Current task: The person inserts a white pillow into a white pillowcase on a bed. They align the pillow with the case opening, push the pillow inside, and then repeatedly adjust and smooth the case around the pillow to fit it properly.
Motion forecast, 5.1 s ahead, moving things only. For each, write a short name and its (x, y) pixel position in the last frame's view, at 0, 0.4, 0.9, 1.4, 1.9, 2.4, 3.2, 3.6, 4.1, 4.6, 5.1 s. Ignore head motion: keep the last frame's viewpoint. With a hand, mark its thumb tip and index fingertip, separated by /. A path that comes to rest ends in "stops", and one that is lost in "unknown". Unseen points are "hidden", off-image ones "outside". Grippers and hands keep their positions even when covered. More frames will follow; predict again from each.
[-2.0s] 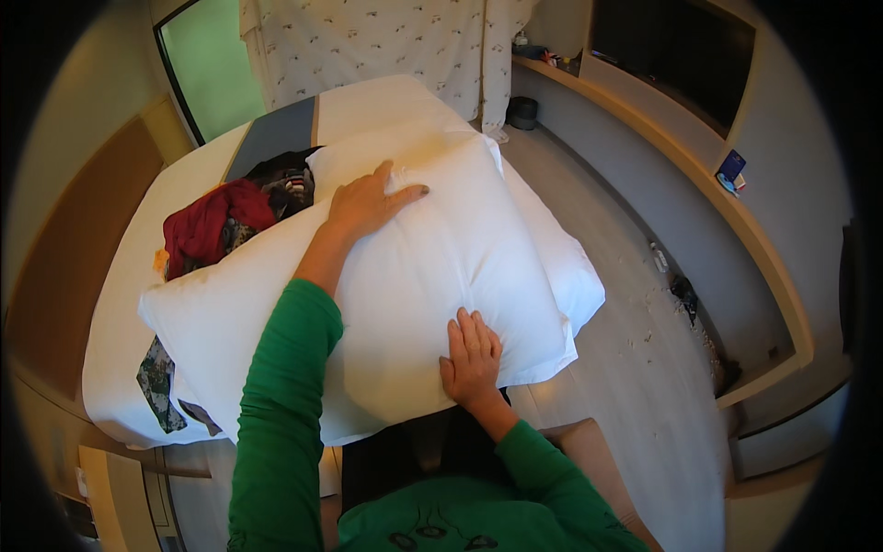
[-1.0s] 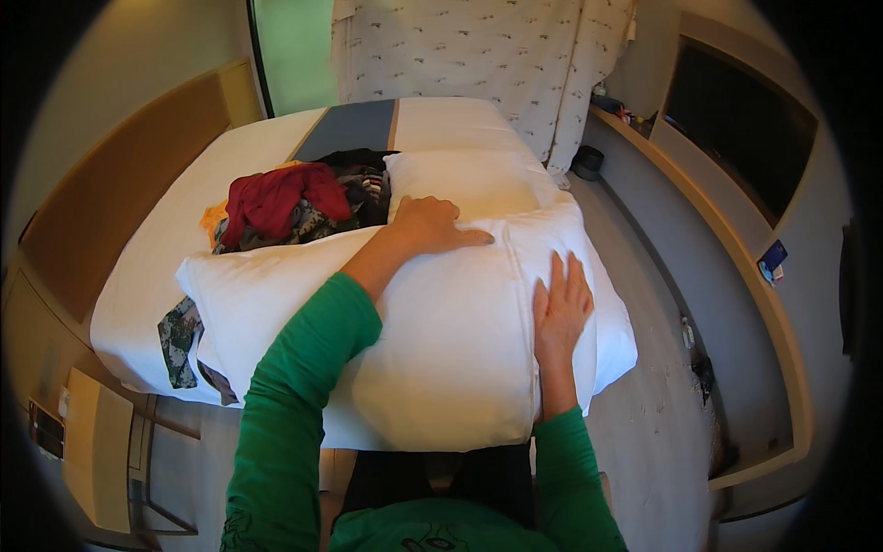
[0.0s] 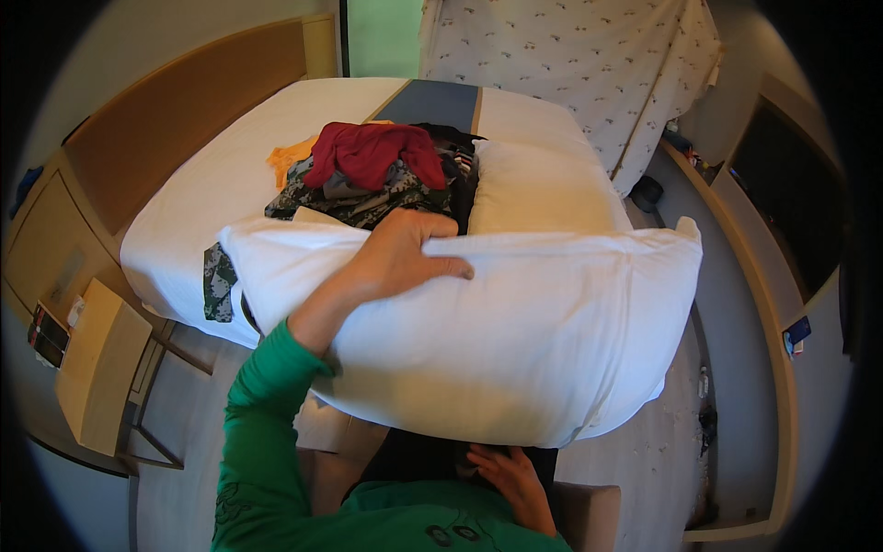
white pillow in flanged case: (469, 331) (481, 394) (539, 205) (530, 275) (519, 278) (520, 274) (525, 286) (520, 294) (547, 264) (544, 243) (445, 159)
left hand: (466, 281)/(441, 261) (386, 447)/(329, 445) (487, 465)/(428, 477) (483, 384)/(478, 381) (401, 232)/(387, 209) (417, 196)/(396, 191) (439, 217)/(446, 231) (441, 258)/(440, 268) (489, 232)/(490, 256) (481, 174)/(489, 212) (314, 155)/(336, 168)
right hand: (502, 451)/(495, 439) (546, 435)/(533, 417) (649, 181)/(629, 163) (503, 421)/(487, 412) (635, 328)/(655, 307) (649, 425)/(657, 422) (642, 354)/(624, 347) (637, 279)/(618, 279) (651, 172)/(627, 177) (669, 154)/(646, 156) (538, 81)/(516, 86)

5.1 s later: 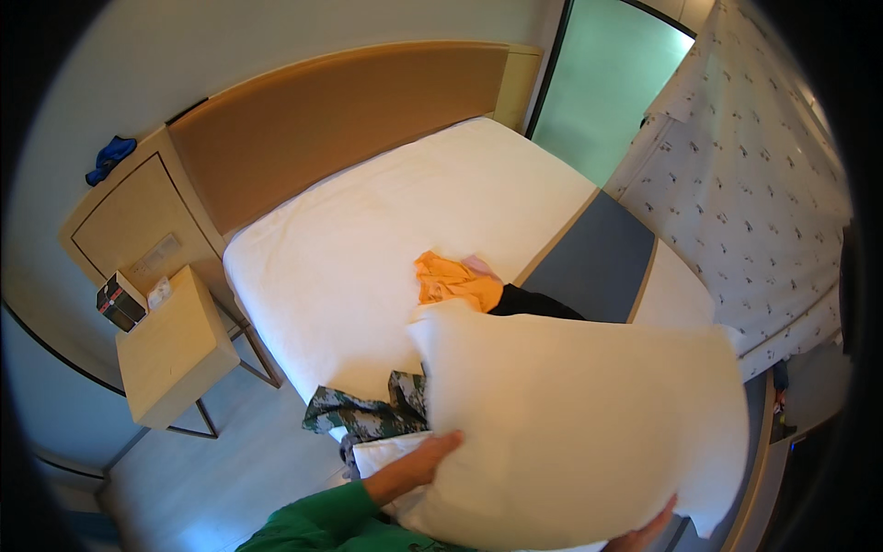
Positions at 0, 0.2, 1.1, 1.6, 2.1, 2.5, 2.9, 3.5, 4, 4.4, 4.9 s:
white pillow in flanged case: (573, 421) (465, 381) (387, 182) stops
white pillowcase: (386, 455) (386, 455) (386, 455) (386, 455) (386, 455) (386, 455) (386, 455) (386, 455) (427, 449) outside outside
left hand: (461, 432)/(476, 426) (329, 384)/(355, 383) (340, 315)/(338, 321) (437, 409)/(427, 379) (491, 485)/(483, 444) (480, 475)/(469, 441) (496, 473)/(493, 448) (387, 491)/(357, 465) (403, 441)/(391, 425) outside/(428, 548) outside
right hand: (667, 483)/(656, 464) (593, 395)/(575, 378) (442, 321)/(438, 327) (439, 432)/(434, 421) (550, 523)/(565, 511) (537, 522)/(549, 511) (539, 526)/(547, 516) outside outside outside outside

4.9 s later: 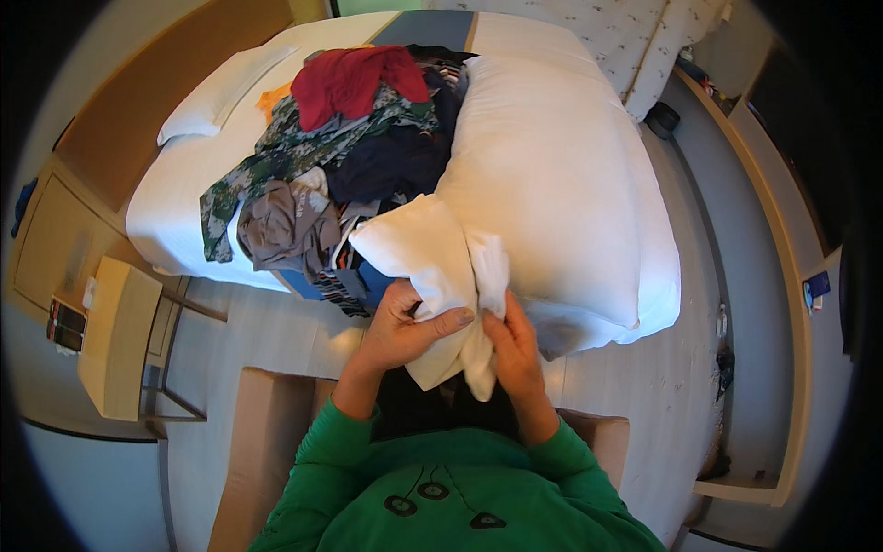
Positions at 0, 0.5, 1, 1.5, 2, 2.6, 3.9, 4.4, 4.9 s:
white pillowcase: (439, 283) (533, 227) (535, 227) (529, 237) (537, 241) (490, 216) (441, 197) (457, 191) (420, 245)
left hand: (465, 318)/(466, 297) (426, 210)/(424, 195) (408, 179)/(424, 180) (425, 175)/(410, 155) (534, 253)/(527, 213) (299, 159)/(304, 142) (351, 323)/(360, 294) (357, 306)/(369, 289) (273, 239)/(279, 242)
right hand: (482, 316)/(483, 277) (633, 255)/(624, 247) (621, 259)/(618, 244) (633, 284)/(626, 278) (630, 293)/(622, 288) (649, 282)/(640, 281) (432, 220)/(407, 182) (399, 266)/(384, 241) (470, 392)/(459, 385)

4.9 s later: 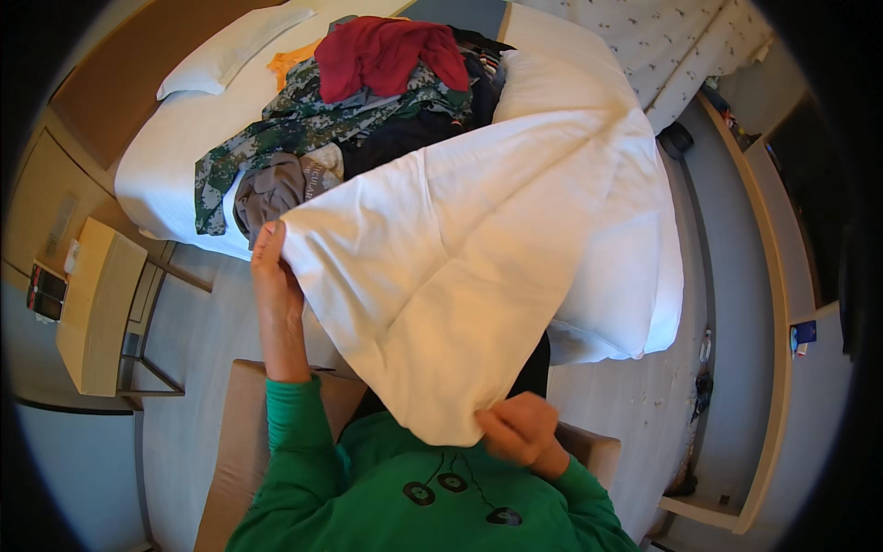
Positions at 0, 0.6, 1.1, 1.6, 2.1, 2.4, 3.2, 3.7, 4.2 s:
white pillowcase: (462, 262) (488, 257) (519, 288) (538, 282) (543, 265) (554, 246) (543, 267) (523, 279) (537, 286)
left hand: (280, 223)/(286, 228) (284, 237)/(290, 240) (318, 372)/(321, 373) (401, 289)/(402, 277) (559, 140)/(536, 137) (521, 82)/(526, 82) (436, 221)/(434, 216) (403, 318)/(403, 318) (418, 327)/(412, 309)
right hand: (486, 413)/(479, 409) (472, 421)/(474, 415) (542, 468)/(542, 471) (638, 322)/(638, 312) (621, 199)/(636, 200) (672, 213)/(672, 219) (639, 299)/(645, 292) (564, 380)/(569, 369) (576, 401)/(587, 381)

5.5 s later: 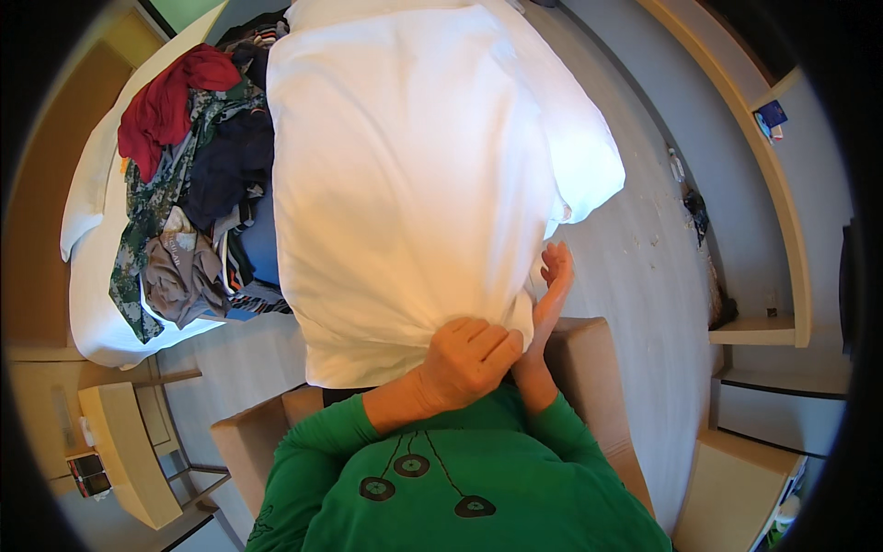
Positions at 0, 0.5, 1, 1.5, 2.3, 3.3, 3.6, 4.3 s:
white pillowcase: (410, 200) (415, 195) (413, 190) (414, 193) (418, 190) (435, 180) (435, 175) (454, 196)
left hand: (504, 348)/(509, 338) (458, 286)/(474, 259) (476, 311)/(498, 285) (490, 290)/(499, 271) (483, 264)/(491, 246) (476, 213)/(487, 179) (494, 218)/(496, 180) (497, 185)/(508, 136)
right hand: (508, 277)/(561, 245) (537, 278)/(558, 260) (539, 264)/(557, 253) (525, 261)/(539, 248) (530, 250)/(547, 248) (541, 232)/(555, 232) (496, 234)/(532, 223) (535, 222)/(571, 217)

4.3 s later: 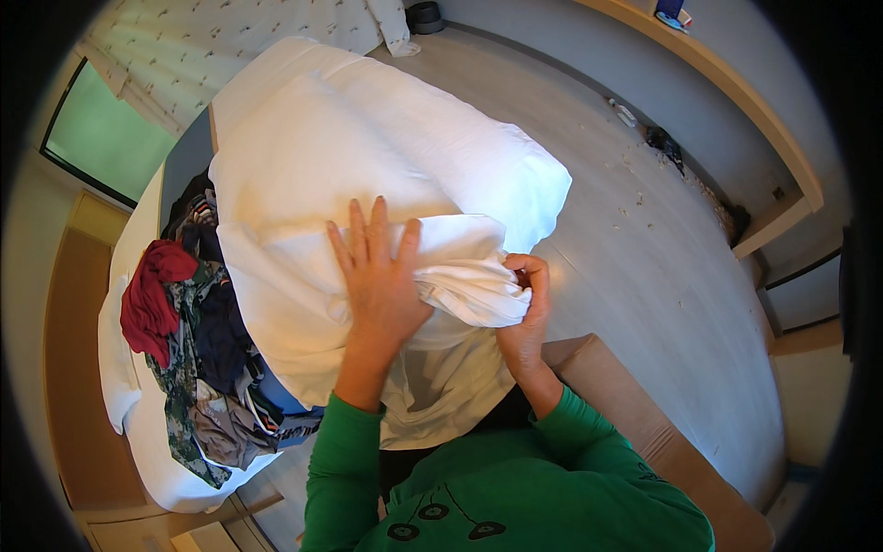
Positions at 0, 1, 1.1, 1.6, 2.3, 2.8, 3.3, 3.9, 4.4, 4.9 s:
white pillowcase: (393, 304) (401, 316) (399, 324) (404, 325) (406, 329) (406, 329) (404, 332) (409, 330) (435, 326) (425, 326)
left hand: (430, 271)/(412, 227) (483, 304)/(480, 275) (486, 314)/(486, 281) (474, 297)/(465, 269) (479, 291)/(485, 270) (477, 288)/(488, 264) (483, 307)/(474, 273) (477, 290)/(483, 250) (437, 291)/(452, 272) (426, 297)/(439, 271)
right hand: (478, 286)/(508, 265) (480, 274)/(504, 268) (488, 269)/(510, 256) (481, 286)/(493, 270) (497, 280)/(512, 281) (482, 276)/(490, 255) (477, 294)/(488, 274) (488, 282)/(496, 275) (467, 292)/(469, 266) (443, 268)/(446, 239)

